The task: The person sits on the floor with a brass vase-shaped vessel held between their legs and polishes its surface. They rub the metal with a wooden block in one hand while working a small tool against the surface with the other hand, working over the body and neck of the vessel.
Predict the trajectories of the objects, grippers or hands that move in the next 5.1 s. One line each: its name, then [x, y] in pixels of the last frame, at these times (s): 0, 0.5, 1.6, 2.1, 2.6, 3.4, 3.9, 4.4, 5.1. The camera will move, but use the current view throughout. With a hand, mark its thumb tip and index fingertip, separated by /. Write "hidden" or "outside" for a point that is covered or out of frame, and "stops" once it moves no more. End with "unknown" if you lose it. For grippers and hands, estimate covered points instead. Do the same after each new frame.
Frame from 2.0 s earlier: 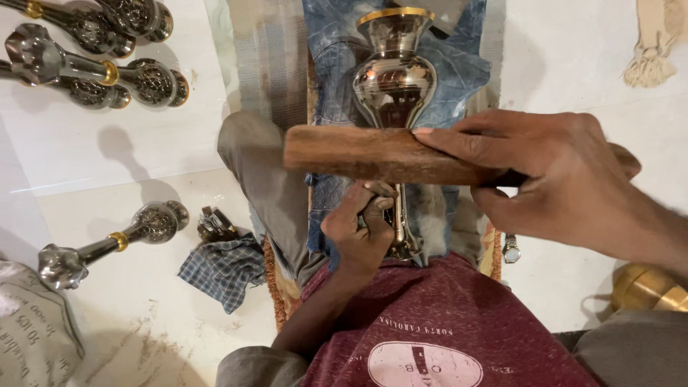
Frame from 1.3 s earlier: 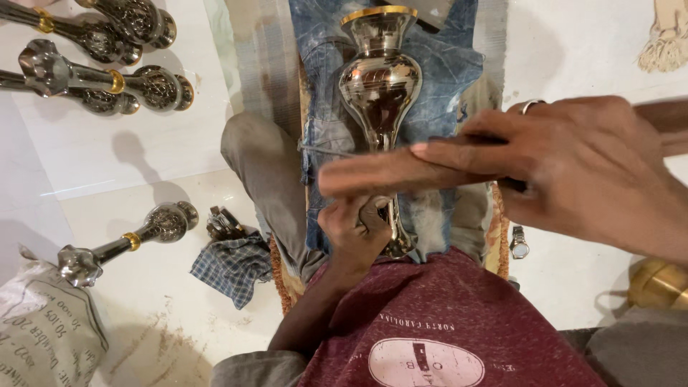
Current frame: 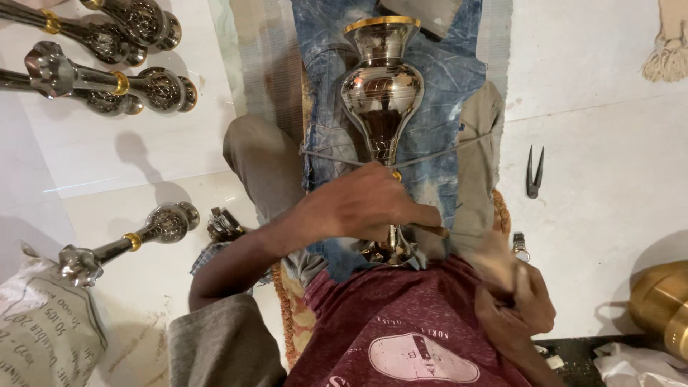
long wooden block: [501, 269] [508, 232] [461, 150] [441, 167] [473, 185] [488, 187] [517, 232] [489, 217] [403, 170]
small metal chisel: [428, 228] [353, 192] [362, 217] [371, 210] hidden hidden [441, 209] [373, 188] [364, 201]
left hand: [408, 202]/[443, 220] [359, 196]/[353, 177] [359, 218]/[365, 202] [361, 217]/[366, 202] [373, 226]/[374, 204] [406, 228]/[415, 188] [407, 216]/[448, 202] [382, 188]/[385, 180] [361, 218]/[363, 194]
right hand: [490, 268]/[502, 259] [444, 233]/[453, 221] [472, 187]/[369, 157] [472, 195]/[393, 143] [492, 218]/[426, 171] [527, 217]/[512, 167] [497, 267]/[518, 234] [474, 259]/[495, 222] [455, 197]/[412, 149]

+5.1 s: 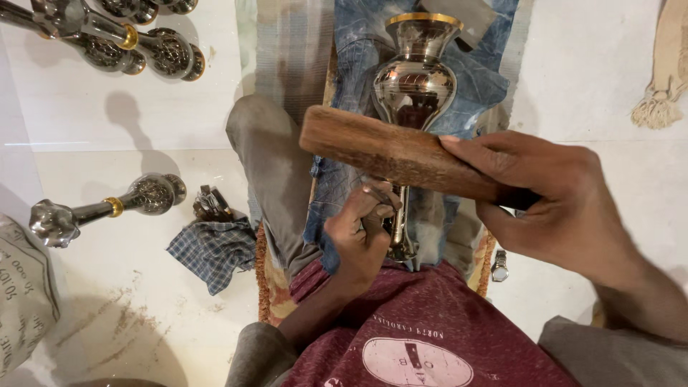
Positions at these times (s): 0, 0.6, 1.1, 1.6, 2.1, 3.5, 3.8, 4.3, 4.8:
long wooden block: [435, 164] [493, 180] [484, 187] [492, 181] [505, 183] [393, 283] [395, 287] [442, 269] [439, 150]
small metal chisel: [381, 193] hidden hidden [411, 206] [427, 198] [338, 188] [358, 179] [364, 171] [369, 170]
dark metal vase with gold rim: [409, 127] [409, 127] [409, 127] [409, 127] [409, 127] [402, 137] [403, 138] [403, 138] [394, 139]
left hand: [374, 210]/[382, 185] [379, 214]/[387, 202] [388, 225]/[392, 198] [407, 236]/[416, 192] [406, 233]/[435, 195] [354, 195]/[345, 177] [368, 188]/[365, 171] [374, 182]/[370, 160] [367, 177]/[377, 179]
right hand: [480, 197]/[452, 143] [506, 214]/[426, 165] [494, 208]/[457, 169] [507, 203]/[475, 168] [517, 218]/[525, 158] [413, 257]/[409, 243] [391, 275]/[403, 251] [429, 257]/[436, 235] [472, 200]/[457, 138]

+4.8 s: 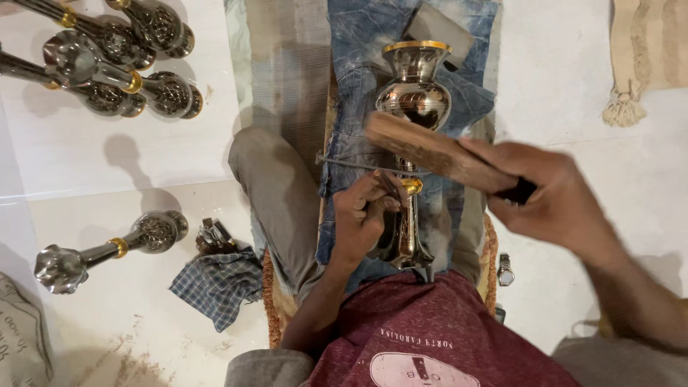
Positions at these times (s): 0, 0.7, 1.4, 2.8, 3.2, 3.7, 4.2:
long wooden block: [451, 159] [475, 127] [481, 140] [512, 211] [513, 171] [498, 156] [477, 148]
small metal chisel: [387, 185] [383, 195] [395, 196] [410, 197] [410, 199] [391, 199] [387, 207]
left hand: [385, 192]/[396, 192] [384, 197]/[390, 195] [390, 198]/[398, 198] [406, 200]/[424, 191] [395, 209]/[418, 185] [386, 213]/[393, 190] [386, 211]/[394, 202]
right hand: [488, 202]/[468, 147] [503, 160]/[436, 127] [505, 172]/[425, 123] [512, 248]/[528, 206] [517, 218]/[521, 165] [523, 178]/[463, 155] [515, 174]/[429, 136]

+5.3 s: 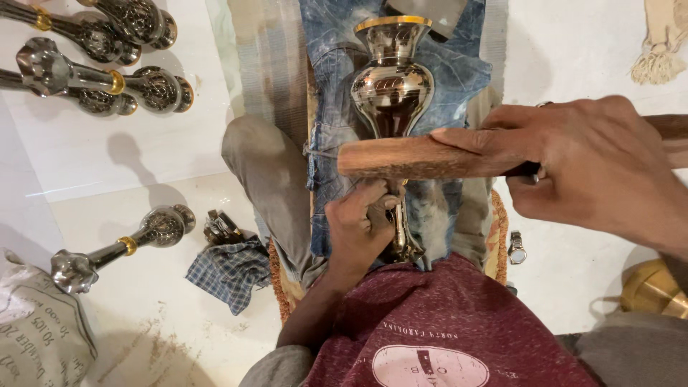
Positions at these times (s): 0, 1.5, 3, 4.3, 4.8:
long wooden block: [505, 151] [474, 153] [486, 214] [432, 187] [414, 288]
small metal chisel: [391, 193] [385, 187] [370, 181] [338, 182] [354, 209]
left hand: [379, 205]/[390, 186] [376, 190]/[383, 167] [379, 187]/[384, 171] [355, 185]/[345, 176] [373, 212]/[356, 200]
right hand: [525, 173]/[457, 150] [491, 194]/[500, 138] [478, 244]/[503, 205] [457, 222]/[431, 164] [411, 267]/[421, 238]

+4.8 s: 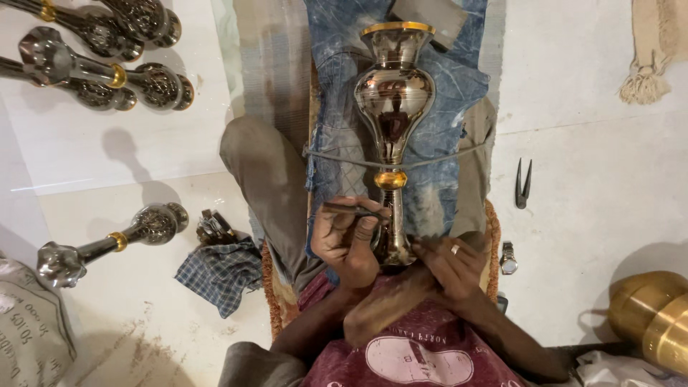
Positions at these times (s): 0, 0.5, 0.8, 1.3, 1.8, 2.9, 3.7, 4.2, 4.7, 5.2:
long wooden block: [409, 292] [427, 278] [398, 309] [405, 297] [401, 304] [480, 136] [467, 144] [483, 171] [510, 235] [497, 255]
small metal chisel: [353, 210] [359, 209] [350, 201] [358, 207] [359, 191] [370, 189] [388, 182] [405, 190] [432, 204] [427, 225]
left hand: [371, 214]/[354, 201] [378, 214]/[365, 200] [361, 199]/[356, 190] [373, 208]/[363, 198] [369, 195]/[361, 185] [371, 195]/[381, 190] [381, 193]/[391, 179] [391, 212]/[408, 177] [394, 202]/[441, 196] [396, 206]/[431, 214]
right hand: [406, 272]/[417, 243] [409, 265]/[419, 243] [405, 286]/[398, 272] [417, 269]/[411, 255] [406, 285]/[394, 264] [491, 157]/[424, 126] [511, 172]/[444, 134] [515, 204]/[507, 147] [500, 258]/[513, 235] [480, 265]/[494, 256]

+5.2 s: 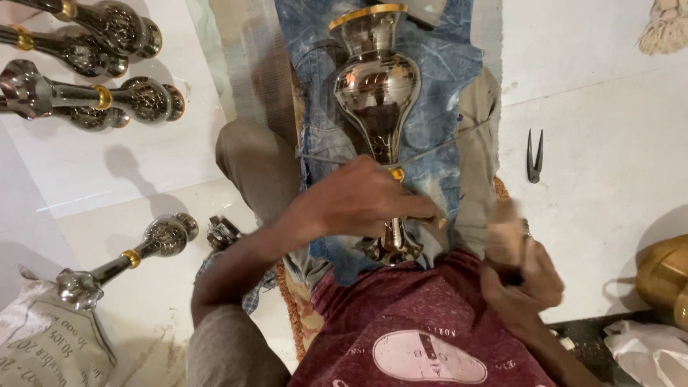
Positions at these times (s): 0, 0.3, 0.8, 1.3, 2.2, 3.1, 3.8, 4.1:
long wooden block: [507, 242] [569, 190] [484, 154] [520, 184] [496, 218] [578, 200] [411, 271] [370, 282]
small metal chisel: [428, 220] [412, 193] [394, 188] [397, 190] [404, 194] [306, 175] [248, 188] [297, 112]
left hand: [394, 203]/[431, 209] [379, 204]/[414, 185] [379, 197]/[397, 176] [383, 216]/[403, 182] [378, 202]/[409, 185] [321, 177]/[314, 166] [256, 177]/[246, 170] [313, 122]/[304, 101]
right hand: [491, 253]/[504, 244] [519, 230]/[540, 197] [512, 205]/[499, 144] [533, 208]/[510, 160] [498, 261]/[516, 214] [497, 206]/[509, 195] [430, 269]/[421, 245] [410, 266]/[396, 240]

